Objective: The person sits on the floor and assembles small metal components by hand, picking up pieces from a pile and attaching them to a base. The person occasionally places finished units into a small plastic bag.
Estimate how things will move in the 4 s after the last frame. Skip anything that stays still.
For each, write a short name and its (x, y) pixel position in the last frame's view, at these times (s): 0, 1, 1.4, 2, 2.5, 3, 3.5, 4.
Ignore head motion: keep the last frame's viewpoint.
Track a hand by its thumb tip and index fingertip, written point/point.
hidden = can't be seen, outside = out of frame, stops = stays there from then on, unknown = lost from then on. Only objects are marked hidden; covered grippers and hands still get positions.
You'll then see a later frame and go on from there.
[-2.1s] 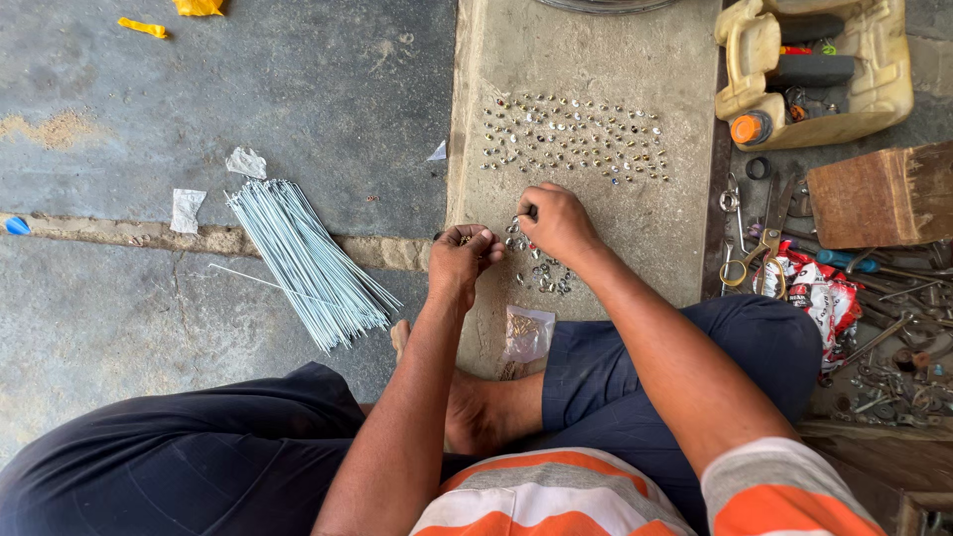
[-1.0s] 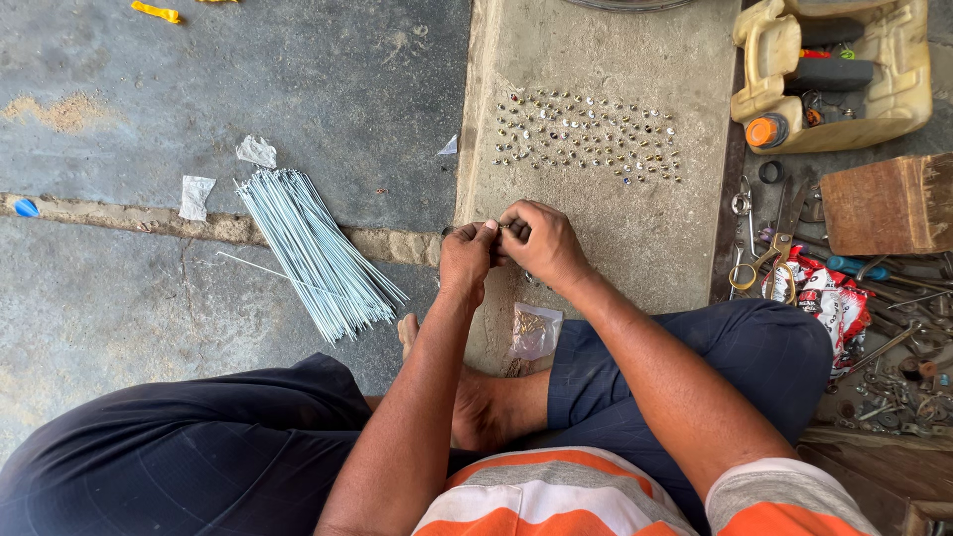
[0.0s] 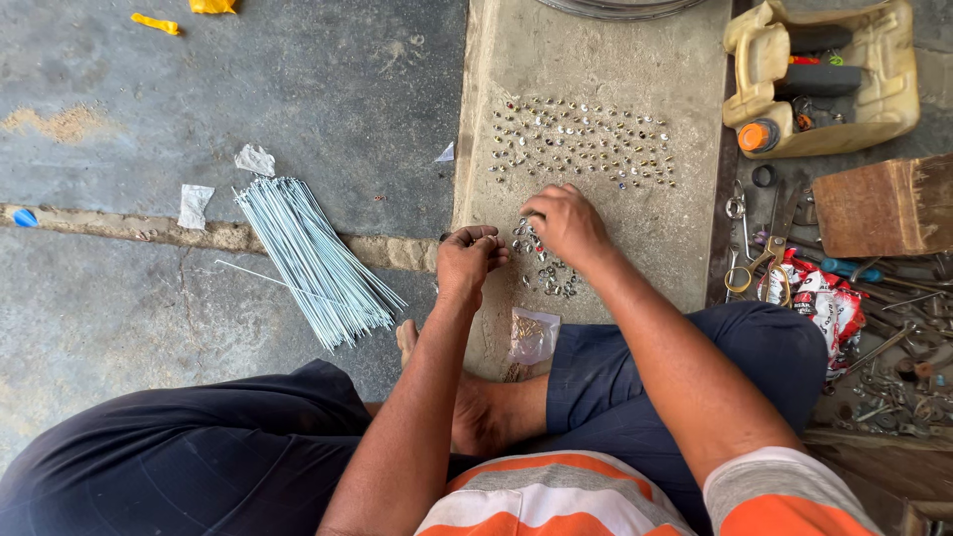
small silver metal washer: (526, 214) (493, 234) (506, 215) hidden hidden hidden hidden hidden
small silver metal washer: hidden hidden hidden hidden (522, 227) (497, 237) (496, 236) (532, 188)
right hand: (532, 223)/(526, 214) (500, 235)/(496, 231) (513, 222)/(513, 217) (527, 205)/(526, 199) (525, 229)/(528, 225) (506, 239)/(508, 236) (502, 237)/(503, 233) (533, 194)/(533, 191)

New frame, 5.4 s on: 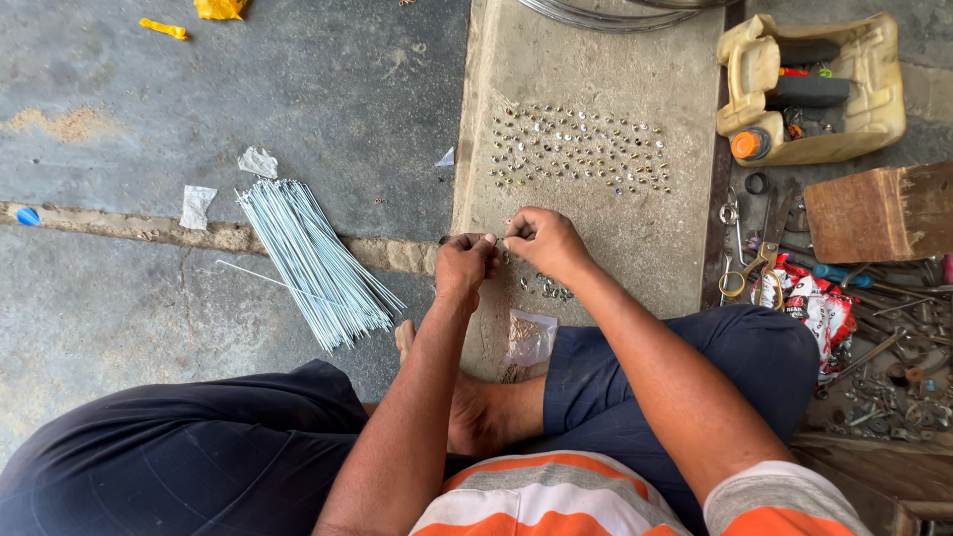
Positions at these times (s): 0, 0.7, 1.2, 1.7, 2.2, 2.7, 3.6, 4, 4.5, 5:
small silver metal washer: (503, 238) (540, 197) hidden hidden hidden hidden hidden hidden hidden hidden
small silver metal washer: hidden hidden hidden (504, 217) (496, 241) (498, 243) hidden hidden hidden hidden
small silver metal washer: hidden hidden hidden hidden hidden hidden (530, 231) (494, 240) (492, 241) (507, 189)
right hand: (509, 244)/(515, 240) (542, 202)/(540, 196) (516, 216)/(516, 209) (512, 230)/(513, 217) (505, 242)/(503, 237) (508, 248)/(508, 242) (531, 239)/(538, 232) (503, 241)/(503, 236) (499, 244)/(501, 239) (511, 201)/(513, 196)

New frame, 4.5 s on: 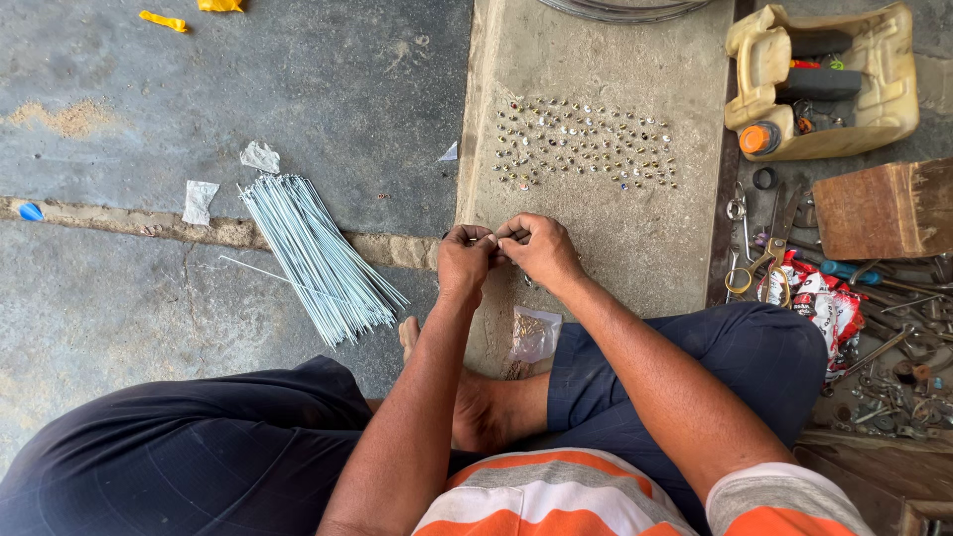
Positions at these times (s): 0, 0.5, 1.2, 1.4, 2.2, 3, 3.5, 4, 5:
small silver metal washer: (494, 238) (510, 186) hidden hidden hidden hidden hidden hidden hidden
small silver metal washer: hidden hidden (522, 242) (511, 236) (504, 241) (545, 178) hidden hidden hidden
small silver metal washer: hidden hidden hidden hidden hidden hidden (540, 222) (510, 244) (554, 181)
left hand: (491, 234)/(489, 236) (488, 239)/(491, 236) (492, 233)/(491, 242) (499, 238)/(498, 249) (499, 239)/(503, 248) (491, 239)/(496, 239) (501, 240)/(503, 244) (508, 247)/(505, 242) (490, 240)/(495, 238)
right hand: (501, 242)/(503, 236) (514, 199)/(516, 193) (529, 250)/(533, 242) (514, 236)/(521, 236) (510, 245)/(514, 236) (546, 187)/(549, 181) (547, 227)/(550, 219) (517, 246)/(516, 243) (555, 191)/(561, 181)

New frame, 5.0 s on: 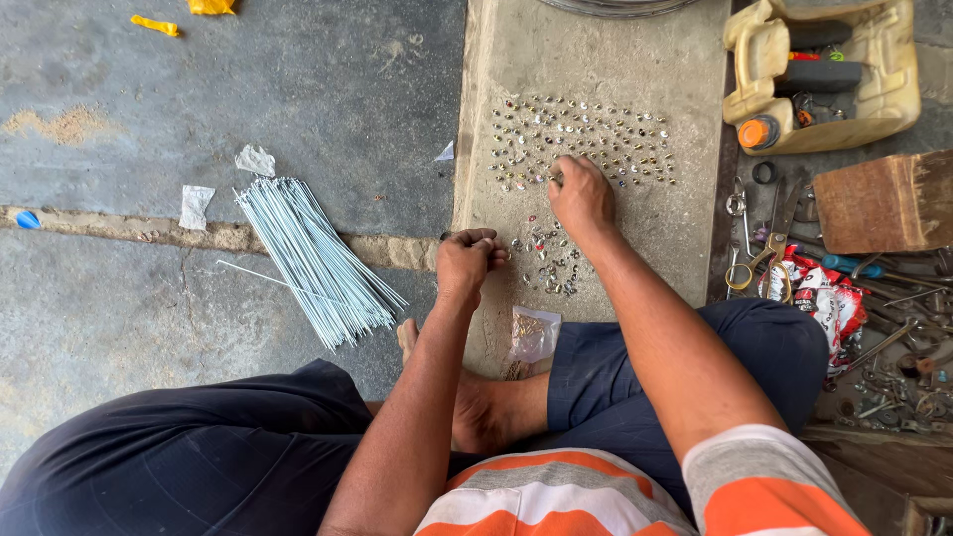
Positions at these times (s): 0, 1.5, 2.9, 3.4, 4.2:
left hand: (488, 239)/(493, 236) (505, 243)/(510, 238) (508, 242)/(508, 238) (510, 249)/(511, 243) (494, 231)/(495, 240)
right hand: (553, 188)/(558, 178) (522, 253)/(524, 243) (518, 245)/(519, 237) (519, 253)/(519, 247) (563, 206)/(565, 205)

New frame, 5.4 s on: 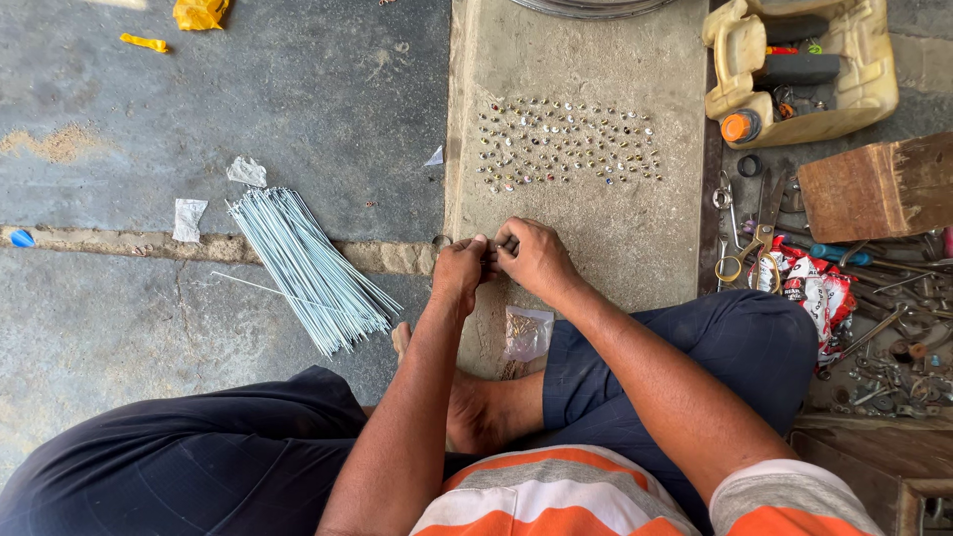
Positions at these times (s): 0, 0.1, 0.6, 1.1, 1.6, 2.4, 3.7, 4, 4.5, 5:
small silver metal washer: (491, 246) (492, 245) (529, 186) hidden hidden hidden hidden hidden hidden hidden
small silver metal washer: hidden hidden hidden (524, 237) (513, 231) (503, 238) hidden hidden hidden hidden
small silver metal washer: hidden hidden hidden hidden hidden hidden (500, 232) (488, 238) (541, 202) hidden
right hand: (499, 249)/(504, 242) (500, 252)/(504, 244) (532, 196)/(535, 190) (528, 246)/(528, 235) (518, 233)/(515, 225) (511, 237)/(511, 231) (507, 236)/(507, 232) (495, 241)/(489, 236) (540, 212)/(540, 207) (544, 225)/(541, 218)

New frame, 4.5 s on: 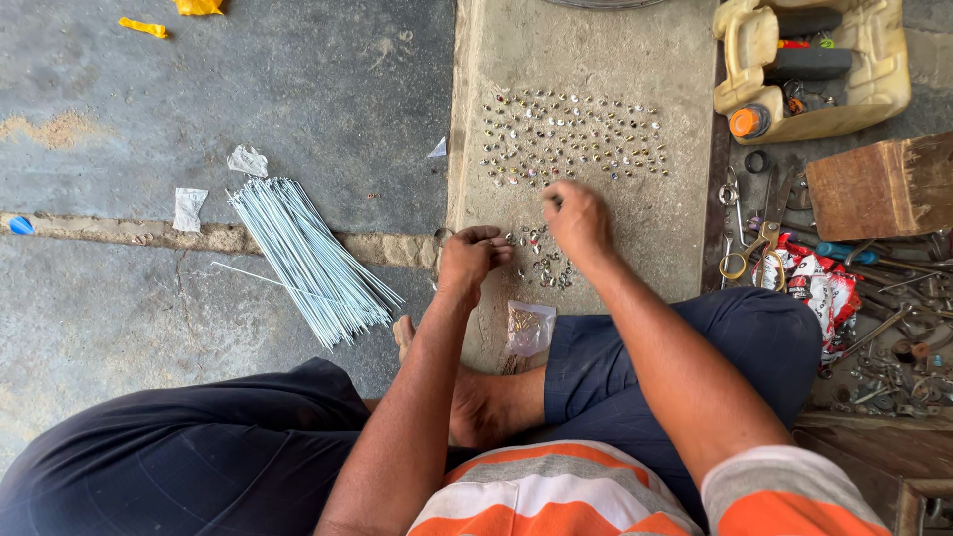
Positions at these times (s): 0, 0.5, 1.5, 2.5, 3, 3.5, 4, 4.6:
small silver metal washer: hidden hidden (535, 232) (492, 233) (583, 190) hidden hidden hidden
small silver metal washer: hidden hidden hidden hidden hidden (526, 227) (509, 237) (502, 240)
right hand: (547, 208)/(546, 203) (550, 221)/(547, 214) (546, 238)/(542, 229) (499, 239)/(499, 231) (582, 194)/(583, 188) (535, 232)/(526, 221) (516, 237)/(515, 230) (511, 246)/(515, 239)

